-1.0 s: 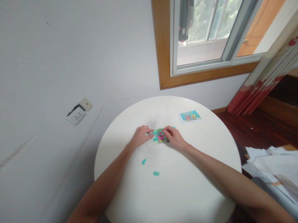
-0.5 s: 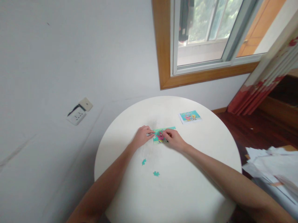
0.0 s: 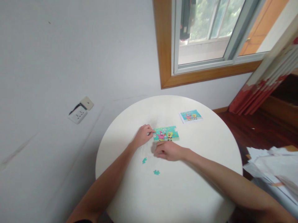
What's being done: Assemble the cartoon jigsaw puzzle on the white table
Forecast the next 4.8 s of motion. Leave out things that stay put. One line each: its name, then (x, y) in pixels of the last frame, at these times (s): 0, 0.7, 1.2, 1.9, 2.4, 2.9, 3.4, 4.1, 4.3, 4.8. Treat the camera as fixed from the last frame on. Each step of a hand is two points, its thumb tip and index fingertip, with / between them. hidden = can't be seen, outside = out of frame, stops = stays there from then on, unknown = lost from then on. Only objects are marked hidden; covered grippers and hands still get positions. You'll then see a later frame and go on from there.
teal jigsaw piece: (156, 172) (156, 172) (157, 159) (157, 144) (162, 137) (160, 136) (162, 133) hidden hidden hidden
left hand: (152, 133)/(156, 133) (149, 131)/(154, 131) (150, 130)/(155, 130) (154, 131)/(156, 131) (161, 139)/(162, 137) (158, 138)/(158, 137) (153, 137)/(153, 135) stops

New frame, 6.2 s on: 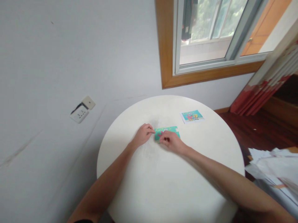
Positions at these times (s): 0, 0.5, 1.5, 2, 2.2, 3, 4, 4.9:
cartoon jigsaw puzzle: (167, 132) (167, 132) (167, 132) (176, 138) (192, 141) (216, 131) (210, 132) (210, 132)
teal jigsaw piece: (161, 141) (177, 127) (177, 124) hidden hidden hidden hidden hidden
left hand: (150, 132)/(156, 134) (151, 133)/(156, 134) (156, 134)/(158, 126) (165, 144)/(167, 132) (177, 147)/(178, 135) (208, 136)/(203, 127) (166, 144)/(167, 134) unknown
right hand: (161, 141)/(161, 144) (179, 127)/(177, 128) (179, 125)/(180, 126) (191, 115)/(189, 117) (198, 122)/(194, 121) (212, 136)/(210, 129) (169, 143)/(167, 134) (170, 142)/(167, 134)

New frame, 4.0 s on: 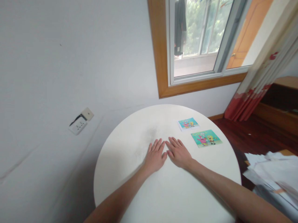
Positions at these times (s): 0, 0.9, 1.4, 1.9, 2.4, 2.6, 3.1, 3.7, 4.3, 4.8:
cartoon jigsaw puzzle: (206, 139) (206, 139) (207, 137) (188, 143) (169, 152) (170, 156) (149, 166) (134, 167) (144, 158) (156, 156)
cartoon reference picture card: (189, 124) (189, 124) (189, 124) (189, 124) (187, 124) (185, 124) (143, 132) (123, 137) stops
right hand: (168, 151)/(166, 142) (169, 151)/(166, 142) (198, 136)/(195, 131) (190, 146)/(192, 138) (192, 125)/(192, 122) (190, 127)/(190, 123) (147, 137)/(148, 131) (132, 142)/(132, 136) (152, 168)/(150, 148) (156, 156)/(159, 149)

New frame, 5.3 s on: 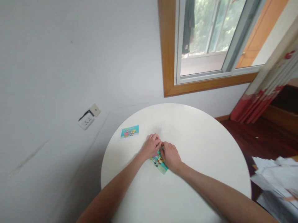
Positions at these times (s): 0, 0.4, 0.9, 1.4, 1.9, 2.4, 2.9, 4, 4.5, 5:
cartoon jigsaw puzzle: (160, 160) (160, 164) (155, 154) (153, 149) (154, 153) (153, 152) (155, 151) (156, 147) stops
left hand: (161, 142)/(160, 146) (160, 141)/(161, 142) (157, 140)/(159, 142) (155, 138)/(154, 138) (155, 139)/(153, 143) (150, 134)/(150, 140) (154, 140)/(157, 138) (154, 147)/(159, 144) (150, 152)/(153, 141) (146, 156)/(151, 148)
right hand: (162, 149)/(161, 148) (164, 148)/(161, 148) (151, 160)/(154, 146) (155, 144)/(158, 140) (155, 144)/(157, 143) (154, 139)/(157, 143) (160, 132)/(159, 134) (157, 151)/(156, 144) (164, 142)/(159, 140) (159, 150)/(161, 142)

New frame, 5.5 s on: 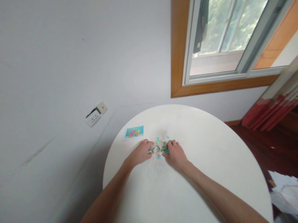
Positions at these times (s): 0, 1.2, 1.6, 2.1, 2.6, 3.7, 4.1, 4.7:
cartoon jigsaw puzzle: (159, 148) (160, 149) (162, 149) (162, 150) (161, 149) (162, 151) (170, 151) (167, 148)
left hand: (152, 153)/(156, 145) (155, 157)/(158, 154) (155, 151)/(158, 149) (150, 156)/(153, 152) (151, 157)/(155, 153) (159, 148)/(163, 150) (165, 167)/(169, 153) (160, 150)/(162, 149)
right hand: (165, 154)/(167, 148) (165, 152)/(165, 149) (168, 146)/(167, 147) (166, 153)/(167, 146) (166, 154)/(168, 149) (171, 145)/(169, 147) (178, 135)/(175, 139) (180, 143)/(174, 140)

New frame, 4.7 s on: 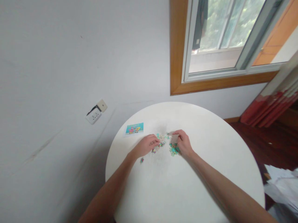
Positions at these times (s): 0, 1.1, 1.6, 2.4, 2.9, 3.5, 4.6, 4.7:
cartoon jigsaw puzzle: (166, 144) (163, 142) (163, 143) (166, 146) (172, 146) (171, 146) (164, 145) (165, 145)
left hand: (159, 145)/(161, 144) (163, 143)/(163, 140) (162, 149)/(163, 136) (157, 138)/(160, 138) (167, 151)/(171, 147) (159, 141)/(165, 139) (156, 145)/(157, 138) (157, 151)/(160, 141)
right hand: (179, 139)/(173, 135) (164, 144)/(164, 147) (165, 149)/(167, 137) (175, 132)/(173, 135) (177, 130)/(175, 131) (178, 130)/(178, 128) (173, 136)/(175, 141) (174, 135)/(176, 141)

